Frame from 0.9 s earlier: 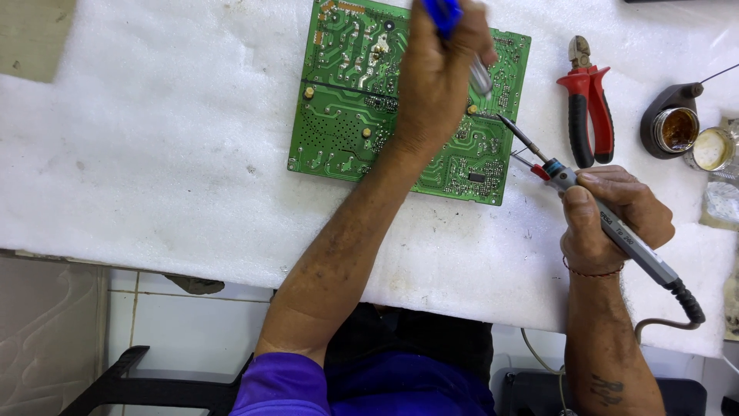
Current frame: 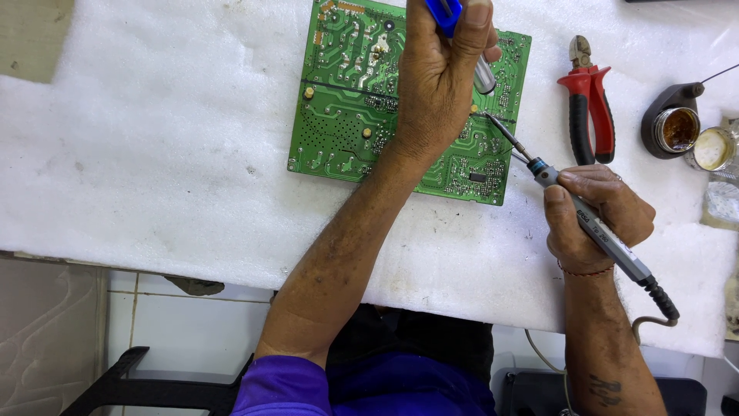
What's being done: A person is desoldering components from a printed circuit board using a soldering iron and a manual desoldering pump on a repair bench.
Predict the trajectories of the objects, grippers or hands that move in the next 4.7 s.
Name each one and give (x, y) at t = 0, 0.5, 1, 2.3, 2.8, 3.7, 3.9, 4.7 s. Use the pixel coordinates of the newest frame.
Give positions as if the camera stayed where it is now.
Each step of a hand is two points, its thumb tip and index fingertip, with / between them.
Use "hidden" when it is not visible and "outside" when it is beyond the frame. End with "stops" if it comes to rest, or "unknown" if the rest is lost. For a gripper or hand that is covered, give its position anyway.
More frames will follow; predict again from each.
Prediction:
gray soldering iron: (576, 203) (585, 200) (577, 202) (564, 211) (544, 215) (582, 199) (580, 198) (598, 182)
left hand: (480, 13)/outside (478, 11)/(469, 2) (484, 16)/(477, 4) (480, 18)/(471, 15) (482, 21)/(473, 15) (483, 17)/(475, 14) stops
right hand: (556, 184)/(568, 185) (565, 178)/(578, 178) (559, 182)/(570, 183) (544, 191)/(553, 193) (521, 194)/(534, 197) (561, 181)/(574, 179) (561, 180)/(572, 180) (577, 165)/(577, 169)

